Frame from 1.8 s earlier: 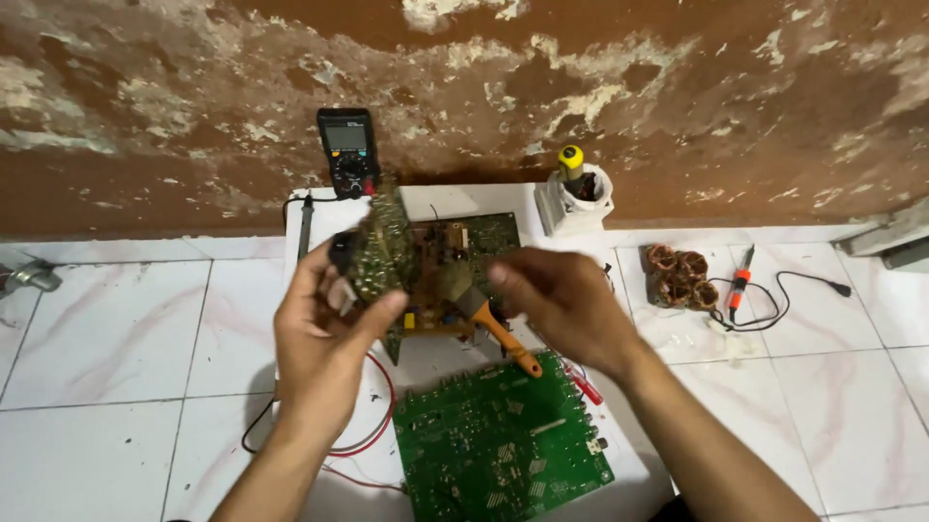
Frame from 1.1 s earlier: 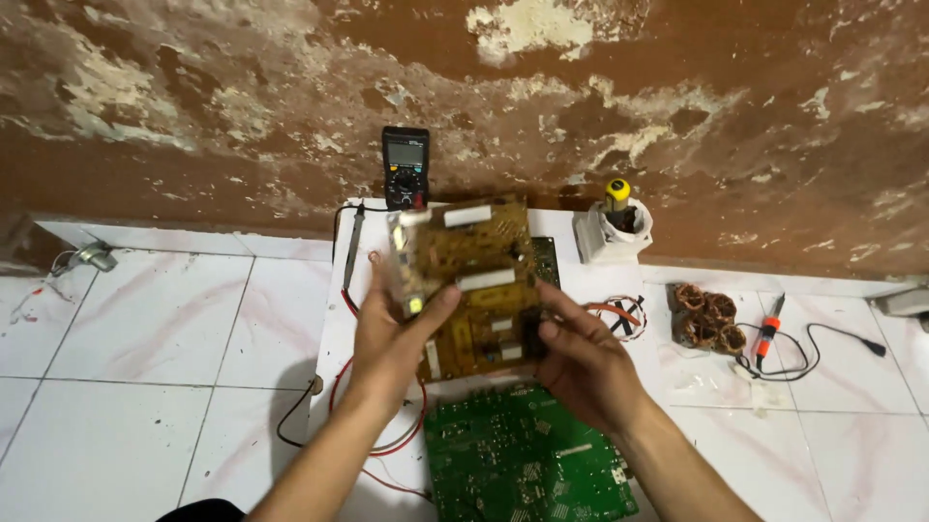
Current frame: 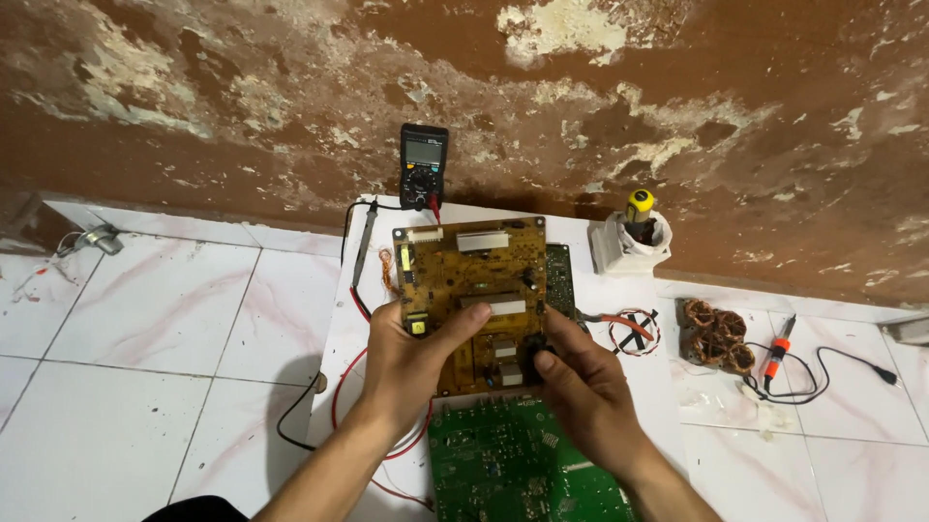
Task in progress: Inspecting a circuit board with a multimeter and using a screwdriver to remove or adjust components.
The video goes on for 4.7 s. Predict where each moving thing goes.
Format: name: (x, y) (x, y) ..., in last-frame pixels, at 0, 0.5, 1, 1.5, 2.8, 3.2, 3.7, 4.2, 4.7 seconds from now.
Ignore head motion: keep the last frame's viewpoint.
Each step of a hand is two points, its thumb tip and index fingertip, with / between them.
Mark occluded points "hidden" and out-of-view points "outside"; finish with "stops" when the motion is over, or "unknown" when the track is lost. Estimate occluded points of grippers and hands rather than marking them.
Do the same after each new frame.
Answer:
brown circuit board: (473, 306) (490, 311) (510, 328) (486, 323) (441, 300) (442, 304) (442, 301) (461, 299) (470, 304)
orange-handled cutting pliers: (607, 319) (607, 319) (607, 319) (607, 319) (595, 323) (604, 320) (620, 321) (570, 339) (566, 348)
left hand: (483, 317)/(474, 315) (502, 345)/(498, 344) (525, 361)/(510, 348) (502, 337)/(492, 352) (457, 303)/(462, 302) (455, 304)/(448, 336) (458, 307)/(464, 307) (480, 325)/(476, 330) (486, 330)/(482, 333)
right hand: (545, 365)/(534, 303) (541, 353)/(543, 342) (549, 357)/(546, 350) (547, 356)/(557, 347) (590, 362)/(598, 328) (599, 364)/(608, 313) (621, 340)/(618, 329) (567, 354)/(577, 323) (559, 360)/(567, 334)

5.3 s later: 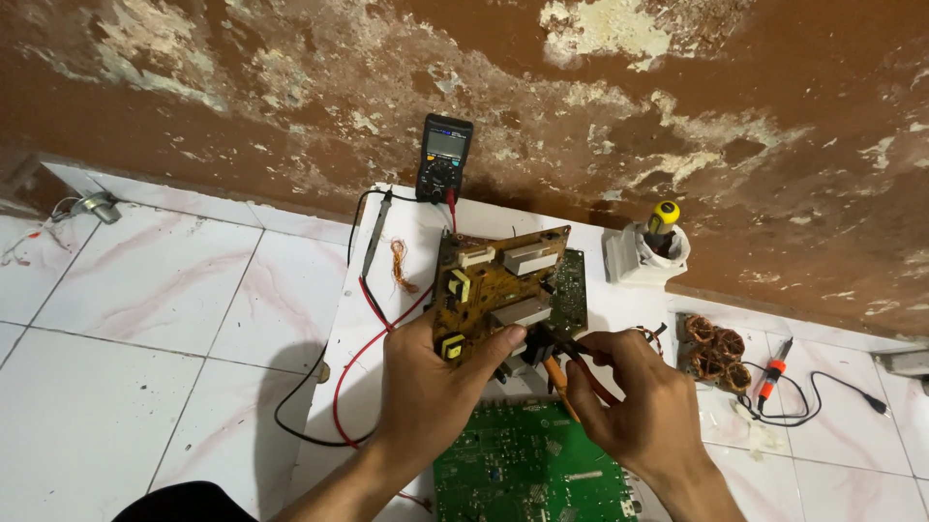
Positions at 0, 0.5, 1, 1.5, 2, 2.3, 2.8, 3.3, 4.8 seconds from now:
brown circuit board: (498, 307) (493, 305) (503, 320) (512, 331) (490, 315) (481, 307) (493, 317) (504, 325) (510, 334)
orange-handled cutting pliers: (584, 360) (599, 346) (610, 345) (620, 347) (624, 335) (587, 336) hidden hidden hidden
left hand: (513, 336)/(505, 345) (508, 330)/(500, 340) (518, 342)/(508, 352) (522, 345)/(511, 357) (501, 322)/(488, 350) (490, 315)/(488, 330) (507, 331)/(506, 324) (515, 343)/(507, 355) (516, 343)/(517, 340)
right hand: (575, 367)/(585, 348) (585, 361)/(599, 326) (575, 350)/(572, 350) (583, 344)/(574, 356) (601, 332)/(595, 322) (568, 381)/(586, 328) (577, 356)/(574, 345) (578, 349)/(571, 334) (583, 351)/(566, 355)

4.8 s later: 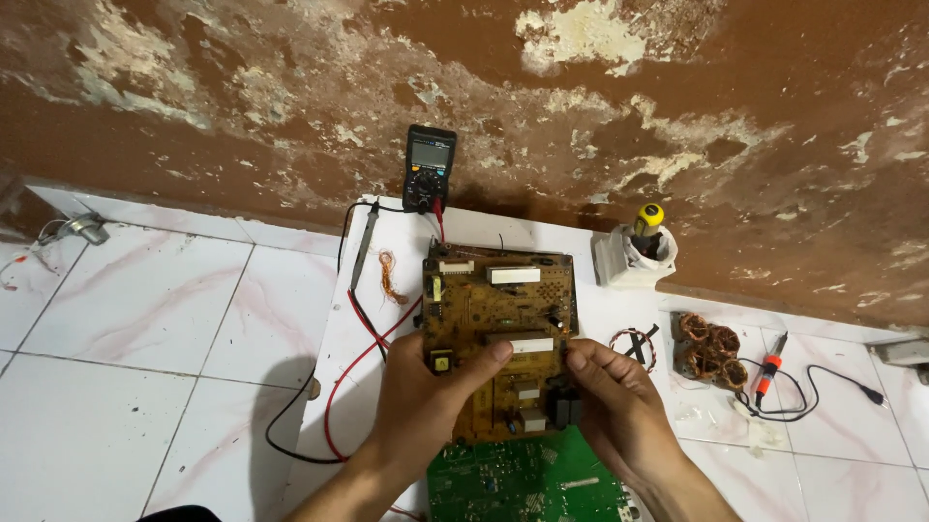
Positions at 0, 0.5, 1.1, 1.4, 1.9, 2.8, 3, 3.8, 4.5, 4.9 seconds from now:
left hand: (504, 354)/(506, 351) (503, 359)/(505, 351) (506, 359)/(510, 348) (507, 357)/(511, 357) (504, 357)/(507, 350) (507, 361)/(502, 372) (505, 359)/(508, 353) (512, 369)/(511, 344) (512, 370)/(509, 351) (510, 361)/(504, 363)
right hand: (573, 359)/(557, 363) (573, 365)/(545, 358) (577, 363)/(575, 381) (578, 365)/(559, 373) (582, 364)/(559, 360) (581, 366)/(576, 376) (583, 365)/(578, 372) (565, 383)/(569, 365) (578, 371)/(569, 364) (592, 368)/(570, 368)

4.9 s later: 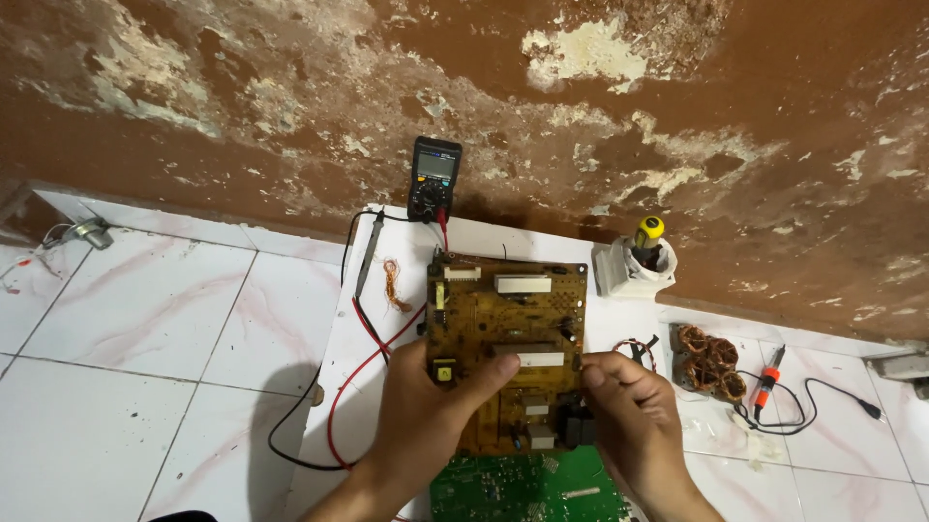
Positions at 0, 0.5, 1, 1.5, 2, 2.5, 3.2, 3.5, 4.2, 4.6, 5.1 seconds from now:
left hand: (512, 368)/(507, 371) (512, 369)/(507, 374) (511, 370)/(505, 369) (513, 369)/(502, 373) (515, 373)/(505, 376) (506, 364)/(505, 360) (514, 369)/(494, 388) (511, 368)/(502, 377) (510, 368)/(495, 380) (514, 373)/(510, 367) (513, 379)/(510, 367)

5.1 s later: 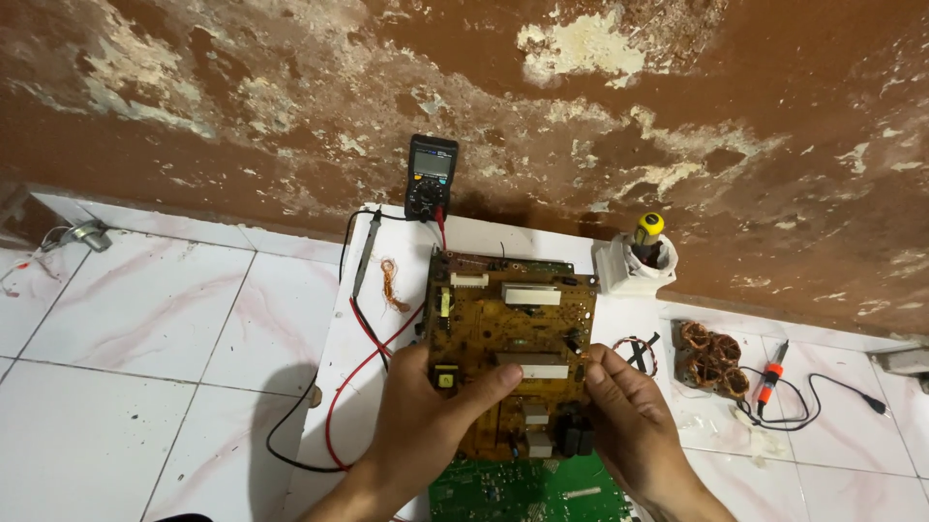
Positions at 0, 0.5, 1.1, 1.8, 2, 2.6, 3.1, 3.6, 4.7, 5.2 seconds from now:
right hand: (592, 371)/(572, 371) (591, 378)/(569, 374) (588, 381)/(569, 372) (585, 387)/(569, 377) (575, 397)/(571, 383) (577, 384)/(576, 382) (595, 379)/(602, 370) (589, 382)/(593, 387) (592, 381)/(582, 378) (593, 381)/(581, 375)

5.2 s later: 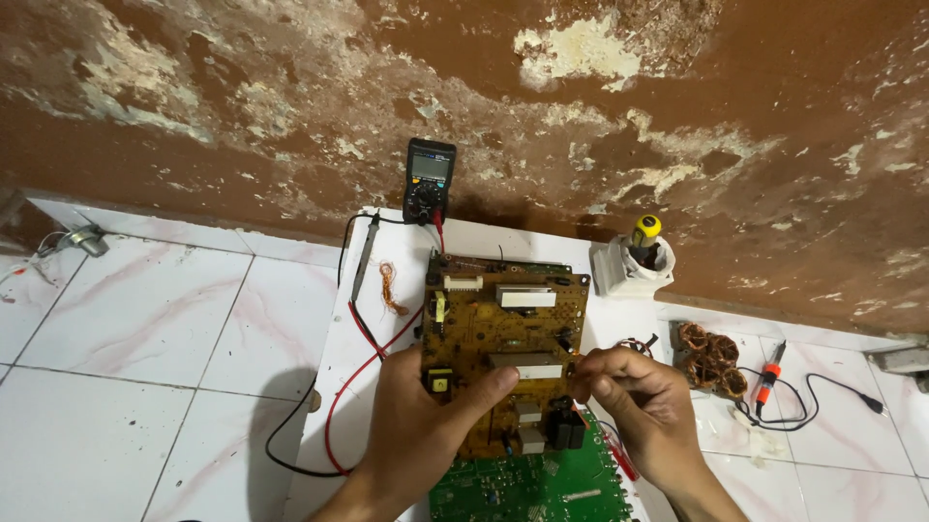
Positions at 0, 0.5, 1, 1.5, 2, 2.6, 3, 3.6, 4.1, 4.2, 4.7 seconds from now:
brown circuit board: (507, 364) (512, 369) (514, 371) (512, 368) (518, 376) (513, 371) (517, 375) (515, 375) (523, 388) (522, 388) (516, 378)
left hand: (508, 381)/(506, 374) (510, 385)/(512, 377) (515, 393)/(507, 382) (512, 390)/(507, 381) (522, 399)/(509, 373) (511, 391)/(511, 381) (517, 397)/(513, 387) (510, 388)/(509, 380) (515, 393)/(512, 384) (514, 394)/(515, 380) (509, 385)/(512, 379)
right hand: (591, 382)/(579, 376) (581, 384)/(570, 382) (572, 384)/(569, 389) (575, 382)/(568, 393) (570, 388)/(574, 394) (587, 388)/(573, 371) (576, 390)/(570, 389) (592, 396)/(583, 386) (600, 421)/(569, 384) (598, 419)/(570, 378) (596, 395)/(572, 392)

